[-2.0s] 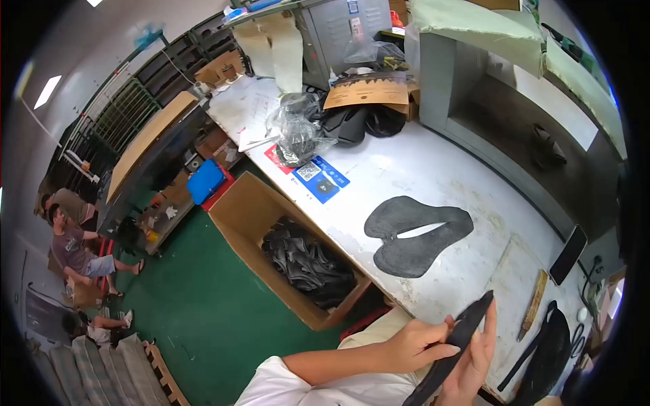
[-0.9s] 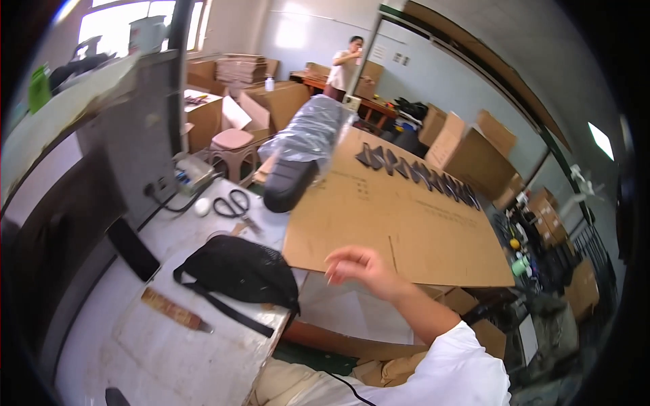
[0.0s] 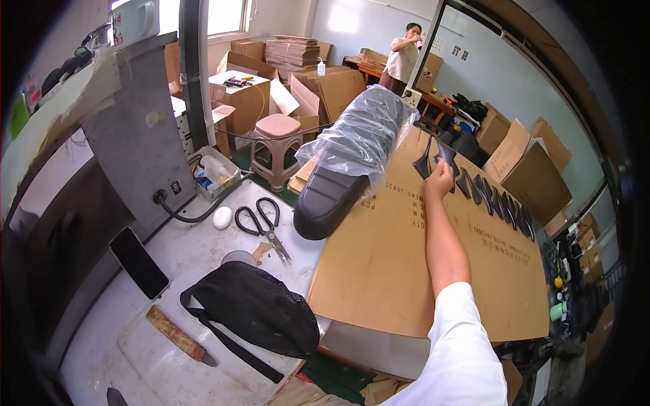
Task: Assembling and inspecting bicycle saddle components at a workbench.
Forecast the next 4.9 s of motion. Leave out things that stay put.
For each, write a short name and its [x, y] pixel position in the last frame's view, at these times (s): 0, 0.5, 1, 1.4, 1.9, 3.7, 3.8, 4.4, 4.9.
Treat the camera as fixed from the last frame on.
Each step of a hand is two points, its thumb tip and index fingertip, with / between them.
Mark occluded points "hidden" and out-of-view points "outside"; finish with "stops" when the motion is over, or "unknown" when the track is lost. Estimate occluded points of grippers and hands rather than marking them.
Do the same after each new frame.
black split saddle shell: [445, 157] [444, 112] outside outside outside outside stops
black split saddle cover: [115, 397] [115, 397] [115, 397] [115, 397] [115, 397] [115, 397] outside outside outside
right hand: [443, 163]/[439, 162] [440, 174]/[433, 155] outside outside [255, 405]/outside outside outside outside [125, 390]/[129, 385]

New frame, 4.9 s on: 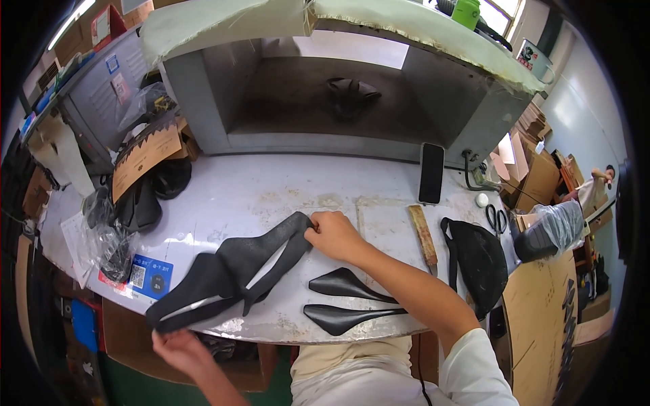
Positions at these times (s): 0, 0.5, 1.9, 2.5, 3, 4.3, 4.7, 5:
black split saddle shell: [347, 302] [347, 302] [353, 312] hidden hidden [462, 318] [479, 314] [473, 304]
black split saddle cover: [203, 292] [261, 384] [343, 308] [345, 307] [379, 342] [455, 373] [464, 374] [464, 359]
left hand: [154, 333]/[160, 321] [273, 388]/[271, 387] [325, 326]/[314, 281] [324, 322]/[301, 283] [342, 330]/[333, 316] [379, 347]/[383, 340] [394, 352]/[396, 346] [391, 354]/[393, 349]
right hand: [312, 233]/[319, 232] [328, 352]/[320, 329] [410, 311]/[417, 319] [408, 310]/[412, 308] [439, 281]/[394, 292] [409, 332]/[411, 314] [410, 351]/[423, 340] [409, 362]/[409, 345]

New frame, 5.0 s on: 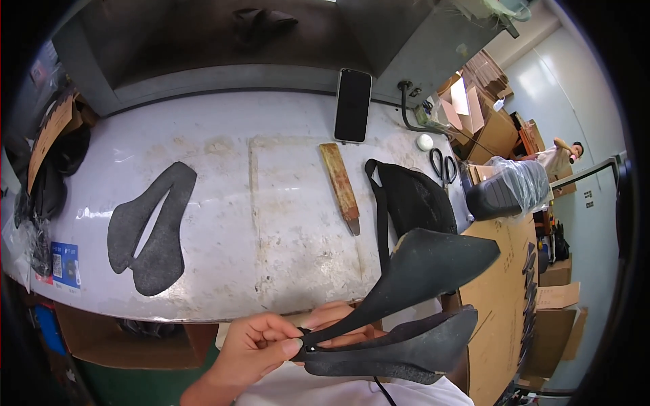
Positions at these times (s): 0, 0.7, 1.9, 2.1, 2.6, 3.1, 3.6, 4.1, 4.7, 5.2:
black split saddle shell: [411, 282] [412, 301] [363, 275] [364, 269] [290, 290] [306, 292] [309, 319] [321, 339] stops
black split saddle cover: [401, 350] [413, 352] [396, 316] [396, 310] [353, 306] [363, 303] [349, 339] [352, 371] [355, 370] [325, 376]
left hand: [294, 345]/[298, 336] [301, 355]/[302, 346] [291, 354]/[304, 331] [299, 356]/[308, 330] [291, 293]/[270, 251] [293, 297]/[271, 259] [297, 325]/[283, 277] [297, 337]/[296, 290] [302, 364]/[298, 298] [309, 356]/[324, 316]
right hand: [324, 353]/[316, 335] [324, 352]/[324, 346] [322, 339]/[324, 319] [329, 340]/[328, 316] [299, 351]/[298, 330] [319, 357]/[318, 341] [331, 328]/[333, 314] [333, 336]/[345, 330] [339, 333]/[347, 326] [325, 345]/[334, 334]

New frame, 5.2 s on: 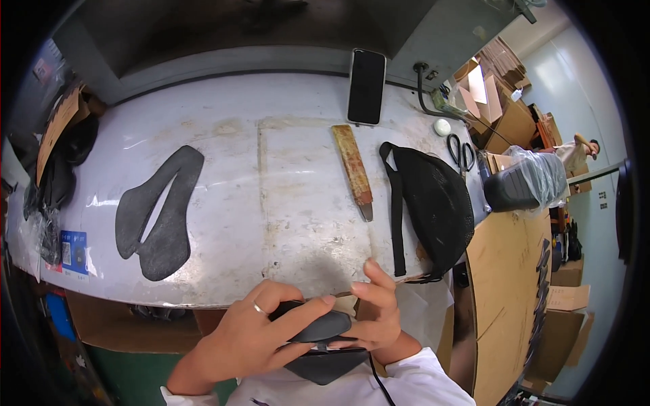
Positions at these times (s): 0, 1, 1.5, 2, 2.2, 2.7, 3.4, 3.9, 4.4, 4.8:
black split saddle shell: [320, 333] [317, 317] [310, 299] [358, 268] [292, 290] [308, 330] [317, 341] [315, 355] [320, 336] [321, 333]
black split saddle cover: [325, 367] [346, 343] [311, 310] [228, 304] [281, 330] [294, 351] [270, 376] [293, 375] [299, 359] [299, 356]
left hand: [310, 346]/[324, 305] [307, 340]/[298, 290] [299, 334]/[231, 254] [160, 341]/[196, 321] [228, 343]/[225, 310] [290, 337]/[286, 270] [294, 352]/[313, 320] [304, 351]/[324, 324] [293, 351]/[309, 315] [292, 347]/[303, 309]
right hand: [326, 335]/[336, 323] [321, 331]/[354, 266] [329, 316]/[328, 312] [366, 269]/[353, 282] [364, 266]/[341, 281] [309, 318]/[296, 319] [353, 325]/[334, 326] [322, 324]/[321, 318] [325, 320]/[328, 301] [310, 332]/[306, 311]

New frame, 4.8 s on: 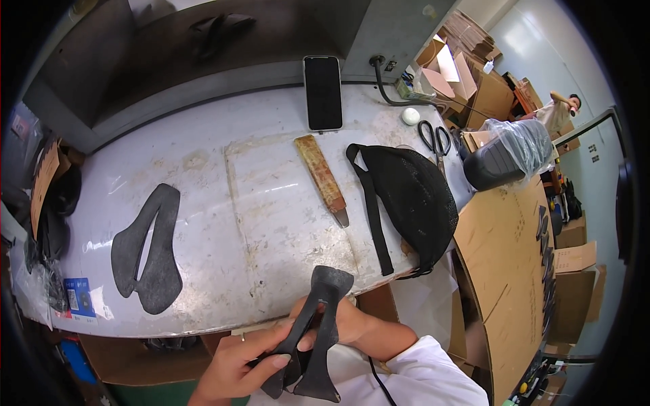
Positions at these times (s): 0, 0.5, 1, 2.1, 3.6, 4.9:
black split saddle shell: [310, 343] [324, 341] [317, 330] [301, 314] [228, 270] [193, 292]
black split saddle cover: [292, 367] [309, 368] [312, 353] [298, 329] [223, 276] [223, 304]
left hand: [284, 360]/[287, 323] [292, 368]/[293, 329] [286, 356]/[279, 319] [272, 341]/[250, 295] [222, 309]/[183, 275] [259, 300]/[233, 279]
right hand: [299, 344]/[293, 324] [314, 346]/[309, 328] [296, 361]/[274, 338] [288, 360]/[263, 305] [301, 355]/[297, 349] [281, 371]/[278, 354]

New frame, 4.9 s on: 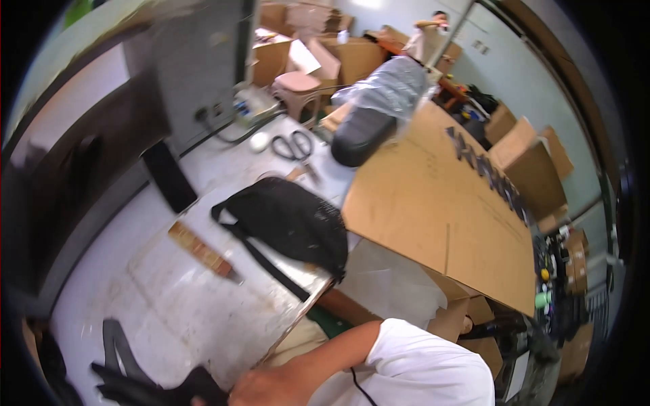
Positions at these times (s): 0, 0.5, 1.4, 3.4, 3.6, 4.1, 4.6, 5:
black split saddle cover: [178, 393] [134, 376] hidden outside outside outside outside outside
left hand: [208, 377]/[179, 370] [219, 367]/[192, 357] [232, 377]/[209, 367] outside/[205, 383] outside/[205, 384] [162, 401]/[193, 372] outside/[180, 378] [205, 403]/[193, 371]
right hand: outside [209, 397]/[208, 386] [211, 401]/[232, 401] [228, 391]/[247, 386] [222, 386]/[238, 383] [222, 381]/[246, 382] [196, 389]/[207, 381] [191, 384]/[208, 388]

